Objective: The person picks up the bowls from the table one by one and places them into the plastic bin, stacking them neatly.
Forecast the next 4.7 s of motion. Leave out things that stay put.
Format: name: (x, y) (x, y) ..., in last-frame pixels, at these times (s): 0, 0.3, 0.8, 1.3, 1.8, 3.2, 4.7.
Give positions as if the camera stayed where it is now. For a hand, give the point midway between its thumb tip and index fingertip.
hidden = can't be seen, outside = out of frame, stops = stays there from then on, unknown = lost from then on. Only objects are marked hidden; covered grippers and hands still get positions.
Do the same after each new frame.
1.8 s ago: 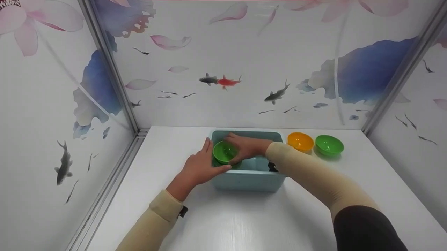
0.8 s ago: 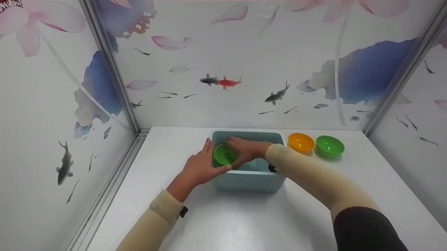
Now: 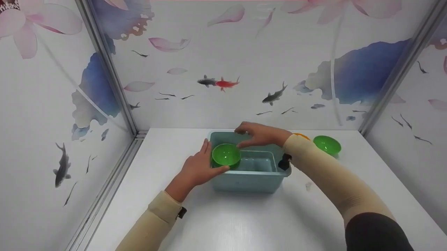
right hand: (240, 141) (250, 138) (283, 137) (309, 136) (315, 140) (331, 143) (329, 147)

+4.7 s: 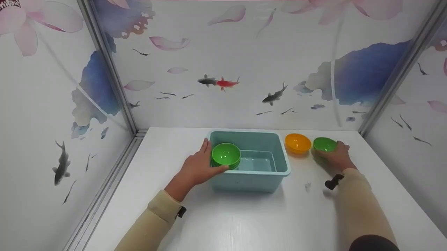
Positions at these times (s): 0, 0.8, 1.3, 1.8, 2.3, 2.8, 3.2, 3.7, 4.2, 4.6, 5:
green plastic bowl: (325, 146) (326, 145) (322, 138) (307, 132) (296, 130) (286, 130) (278, 132) (263, 134) (248, 137) (236, 141) (231, 142)
right hand: (328, 148) (331, 145) (325, 139) (310, 134) (299, 131) (290, 132) (281, 133) (267, 136) (253, 139) (243, 144) (236, 144)

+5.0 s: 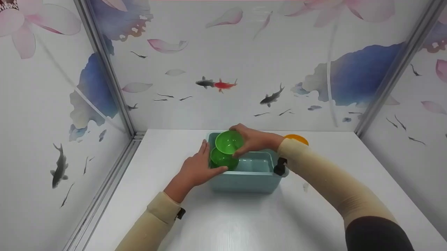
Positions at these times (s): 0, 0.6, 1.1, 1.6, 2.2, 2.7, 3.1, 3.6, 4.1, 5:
green plastic bowl: (229, 143) (225, 144) (225, 146) (224, 150) stops
right hand: (235, 145) (231, 145) (230, 147) (228, 151) (229, 154) (228, 154) (229, 153) (245, 135) (277, 131) (303, 144)

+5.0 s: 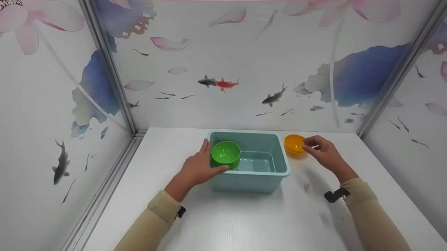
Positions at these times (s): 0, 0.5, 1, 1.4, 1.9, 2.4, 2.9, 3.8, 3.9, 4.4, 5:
orange plastic bowl: (295, 145) (295, 145) (295, 145) (296, 144) (295, 143) (295, 143) (296, 143) (297, 140) (298, 138) (297, 136) (294, 134)
right hand: (305, 145) (306, 145) (302, 143) (299, 142) (298, 143) (297, 144) (298, 144) (299, 141) (299, 139) (298, 136) (296, 134)

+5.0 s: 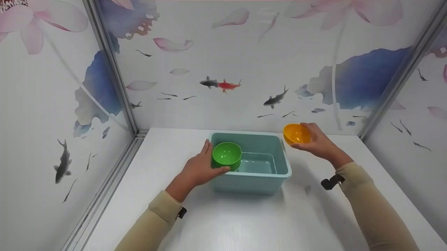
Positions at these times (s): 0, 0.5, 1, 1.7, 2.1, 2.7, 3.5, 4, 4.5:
orange plastic bowl: (297, 135) (293, 134) (276, 134) (253, 138) (241, 138) (229, 140) (228, 141) (228, 145) (227, 149)
right hand: (297, 136) (292, 135) (277, 135) (255, 140) (243, 141) (231, 142) (229, 141) (228, 146) (227, 150)

